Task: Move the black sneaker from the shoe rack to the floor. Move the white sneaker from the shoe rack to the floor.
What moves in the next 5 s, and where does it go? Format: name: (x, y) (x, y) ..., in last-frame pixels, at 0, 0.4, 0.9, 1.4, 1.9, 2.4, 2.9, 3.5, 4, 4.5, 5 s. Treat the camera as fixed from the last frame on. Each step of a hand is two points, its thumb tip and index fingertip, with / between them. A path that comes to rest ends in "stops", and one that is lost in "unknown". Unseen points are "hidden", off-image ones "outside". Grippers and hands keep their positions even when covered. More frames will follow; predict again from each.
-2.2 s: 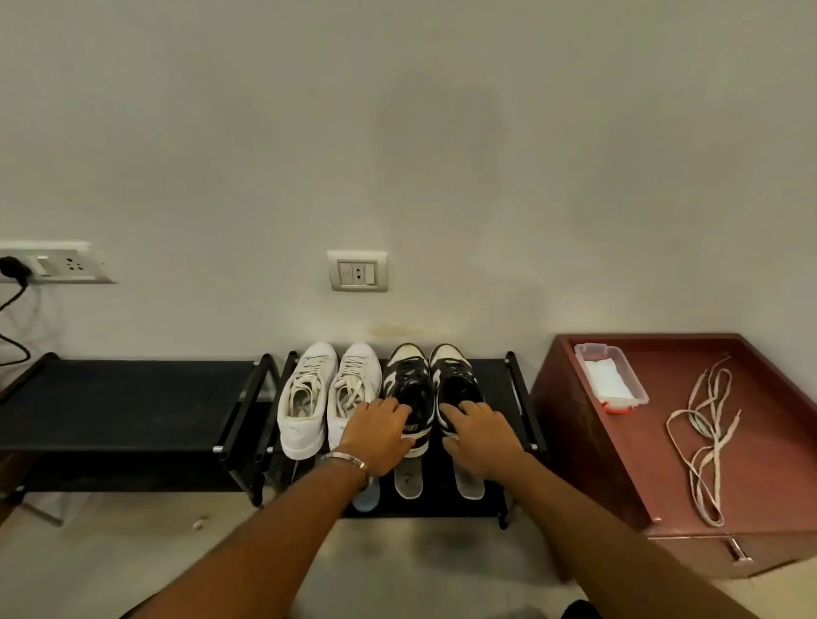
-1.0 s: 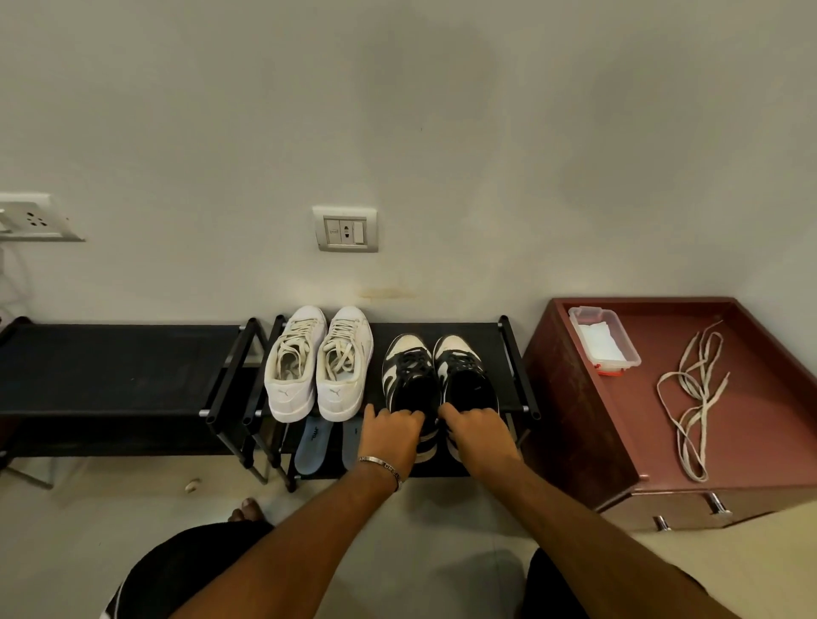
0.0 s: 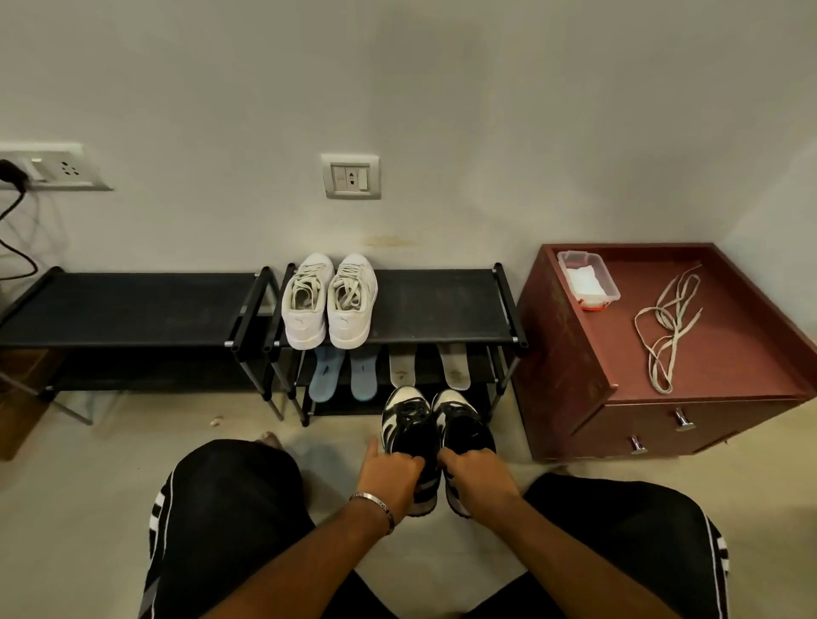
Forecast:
black and white sneaker: (410, 445) (411, 459) (417, 456) (415, 462) (413, 467) (414, 471) stops
black and white sneaker: (463, 443) (457, 456) (456, 456) (455, 465) stops
white sneaker: (308, 301) (308, 301) (308, 301) (308, 301) (308, 301) (308, 301) (308, 301) (308, 301) (307, 295) (306, 299) (296, 365)
white sneaker: (352, 301) (352, 301) (352, 301) (352, 301) (352, 301) (352, 301) (352, 301) (352, 301) (350, 295) (351, 300) (348, 362)
left hand: (405, 475)/(409, 471) (410, 475)/(413, 474) (413, 463)/(423, 460) (409, 482)/(415, 488) (409, 492)/(415, 496) (419, 505)/(424, 491) (404, 443)/(403, 436) (312, 347)/(313, 336) (311, 325)/(306, 314) (306, 337)/(304, 326) (301, 414)/(298, 401)
right hand: (456, 469)/(443, 452) (455, 493)/(445, 481) (463, 504)/(450, 488) (455, 500)/(443, 494) (449, 502)/(435, 487) (431, 515)/(429, 500) (413, 453)/(414, 441) (338, 345)/(336, 326) (336, 324)/(336, 313) (330, 332)/(333, 328) (321, 412)/(325, 405)

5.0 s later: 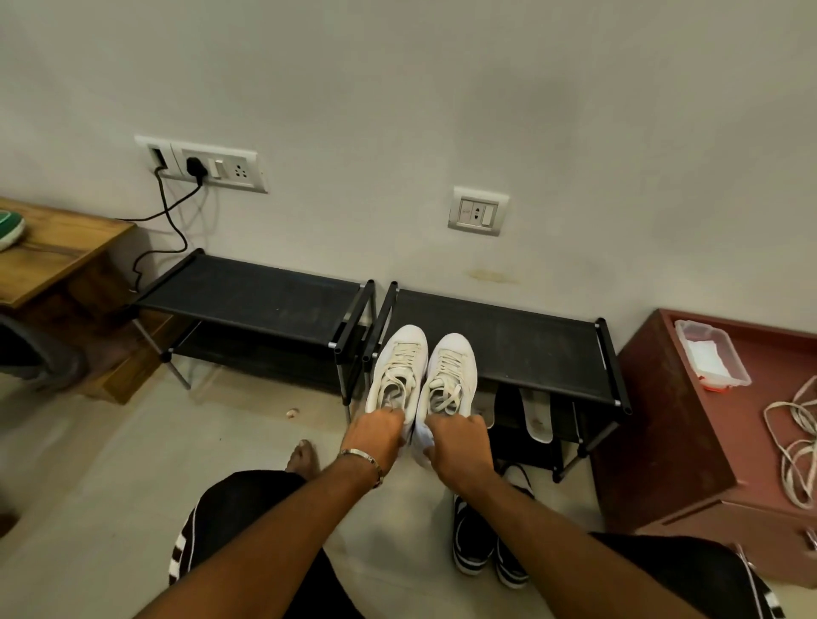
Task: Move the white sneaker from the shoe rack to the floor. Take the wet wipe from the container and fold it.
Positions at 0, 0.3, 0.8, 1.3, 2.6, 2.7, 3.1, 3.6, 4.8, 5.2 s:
white sneaker: (397, 380) (391, 428) (385, 480) (396, 471) (392, 480) (392, 477) (399, 474) stops
white sneaker: (447, 389) (443, 436) (433, 486) (436, 480) (428, 489) stops
left hand: (401, 430)/(398, 417) (399, 487)/(392, 472) (388, 524)/(390, 509) (390, 504)/(397, 490) (388, 539)/(391, 520) (393, 533)/(393, 518) (419, 484)/(421, 469) (453, 470)/(453, 447) (681, 358)/(679, 348) (686, 341)/(683, 336)
right hand: (426, 434)/(429, 428) (424, 493)/(425, 486) (415, 532)/(415, 519) (422, 507)/(420, 495) (416, 533)/(407, 513) (415, 530)/(408, 514) (448, 498)/(441, 495) (486, 482)/(482, 476) (736, 377)/(727, 376) (714, 355)/(708, 347)

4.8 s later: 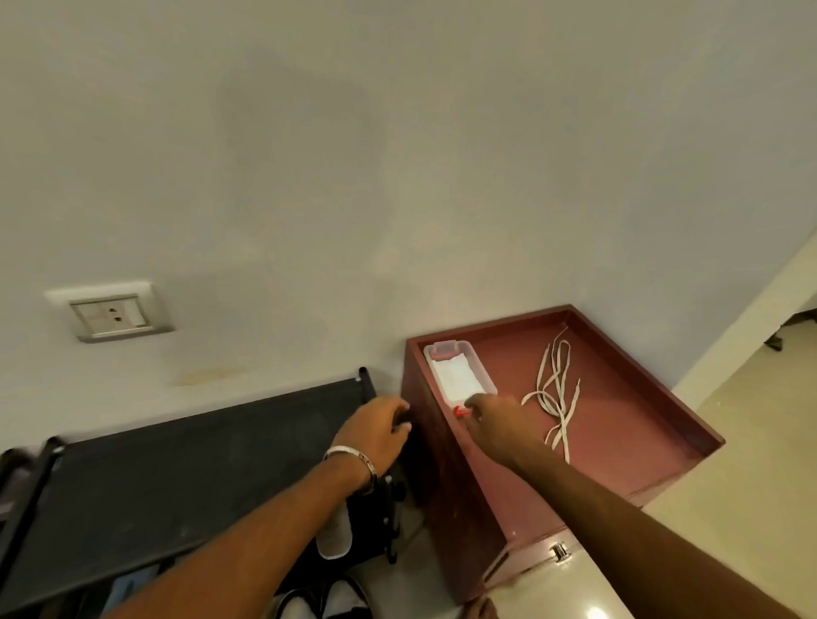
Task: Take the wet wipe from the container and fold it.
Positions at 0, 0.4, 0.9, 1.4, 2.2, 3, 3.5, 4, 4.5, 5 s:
white wet wipe: (457, 378) (457, 378) (446, 379) (448, 378) (464, 348) (265, 481) (233, 496) (228, 492) (208, 495) (209, 488)
left hand: (409, 419)/(409, 404) (430, 375)/(429, 367) (437, 383)/(435, 363) (438, 384)/(436, 363) (438, 345)/(445, 360) (248, 468)/(253, 463) (217, 495)/(225, 480) (212, 499)/(215, 477) (180, 483)/(199, 476) (198, 500)/(187, 470)
right hand: (468, 412)/(465, 409) (463, 373)/(457, 365) (459, 378)/(456, 384) (463, 367)/(460, 374) (477, 345)/(471, 341) (284, 465)/(279, 471) (249, 485)/(236, 476) (256, 489)/(240, 486) (251, 488)/(226, 498) (226, 484)/(229, 462)

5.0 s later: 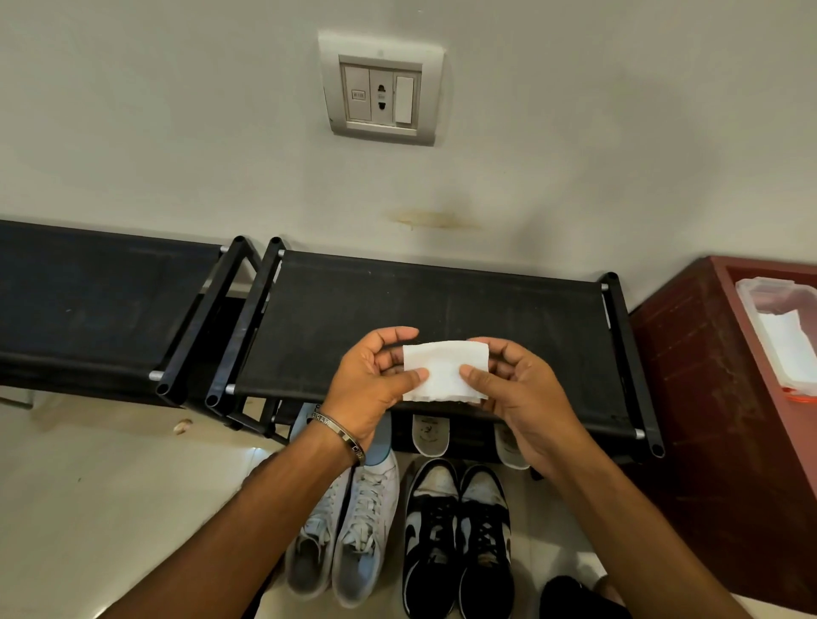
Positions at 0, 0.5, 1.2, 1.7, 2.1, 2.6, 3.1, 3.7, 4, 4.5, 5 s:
white wet wipe: (446, 370) (447, 371) (457, 379) (457, 388) (452, 381) (457, 382) (448, 385) (433, 383) (450, 394) (428, 464) (372, 424)
left hand: (425, 376)/(416, 335) (439, 379)/(435, 351) (434, 380)/(437, 365) (429, 362)/(438, 371) (438, 388)/(435, 363) (442, 399)/(440, 370) (426, 370)/(429, 371) (417, 387)/(417, 378) (397, 398)/(398, 393) (330, 467)/(338, 468) (311, 434)/(300, 438)
right hand: (463, 372)/(466, 345) (454, 379)/(448, 371) (465, 378)/(458, 362) (473, 395)/(459, 385) (463, 377)/(464, 355) (455, 389)/(460, 366) (454, 371)/(449, 368) (434, 385)/(436, 372) (451, 390)/(451, 384) (422, 460)/(423, 449) (370, 416)/(368, 409)

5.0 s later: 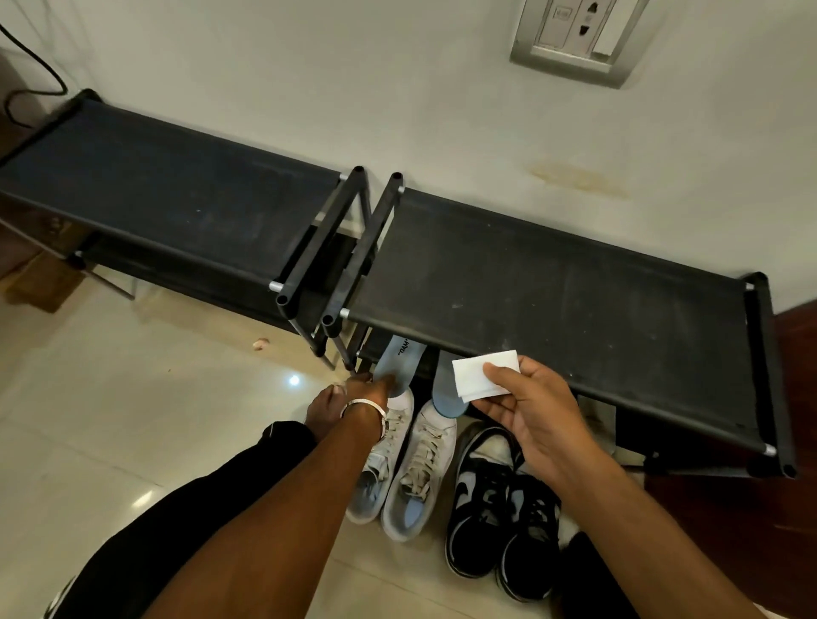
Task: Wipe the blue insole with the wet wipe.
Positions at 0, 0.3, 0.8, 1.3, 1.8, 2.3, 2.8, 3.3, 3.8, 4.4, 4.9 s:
white wet wipe: (485, 375) (500, 367) (528, 451) (581, 537) (598, 369) (564, 351) (552, 359) (547, 339) (518, 294) (526, 291) (535, 286)
blue insole: (398, 362) (405, 366) (417, 434) (453, 512) (535, 344) (540, 330) (514, 338) (526, 371) (489, 383) (485, 392) (484, 391)
left hand: (398, 375)/(384, 377) (405, 384)/(398, 380) (421, 471)/(420, 451) (453, 612)/(457, 521) (525, 422)/(540, 337) (541, 331)/(549, 346) (530, 313)/(557, 328) (515, 280)/(563, 311) (493, 277)/(545, 313) (491, 279)/(545, 317) (501, 282)/(554, 320)
right hand: (485, 367)/(482, 361) (500, 361)/(498, 355) (525, 446)/(525, 437) (581, 523)/(583, 508) (598, 361)/(600, 351) (561, 341)/(564, 333) (550, 346)/(548, 342) (549, 331)/(548, 325) (521, 334)/(511, 288) (539, 321)/(529, 273) (526, 326)/(529, 275)

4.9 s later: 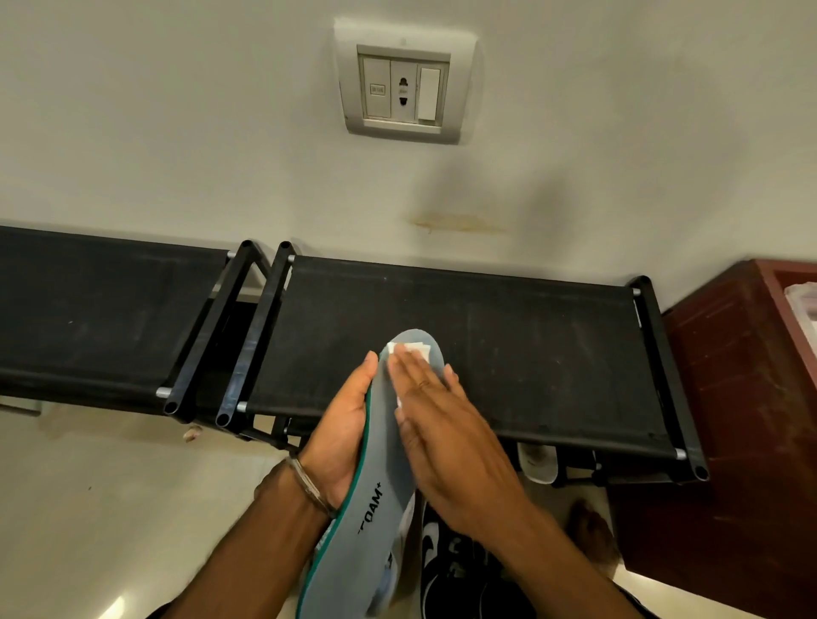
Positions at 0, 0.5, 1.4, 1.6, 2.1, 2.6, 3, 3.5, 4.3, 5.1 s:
white wet wipe: (408, 357) (431, 385) (431, 373) (447, 364) (467, 365) (502, 356) (418, 397) (449, 371) (409, 395) (454, 364)
blue insole: (382, 476) (393, 488) (393, 497) (400, 496) (400, 485) (396, 478) (400, 477) (407, 486) stops
left hand: (381, 354)/(445, 378) (406, 364)/(468, 395) (430, 380)/(473, 423) (428, 378)/(478, 414) (410, 367)/(463, 392) (388, 355)/(455, 379) (409, 360)/(466, 385) (417, 365)/(474, 388) (403, 359)/(462, 385) (412, 371)/(463, 388)
right hand: (405, 402)/(402, 346) (433, 391)/(430, 378) (450, 379)/(442, 371) (447, 385)/(439, 376) (464, 378)/(459, 367) (492, 362)/(491, 350) (437, 398)/(430, 392) (454, 385)/(446, 378) (415, 408)/(405, 402) (462, 378)/(452, 370)

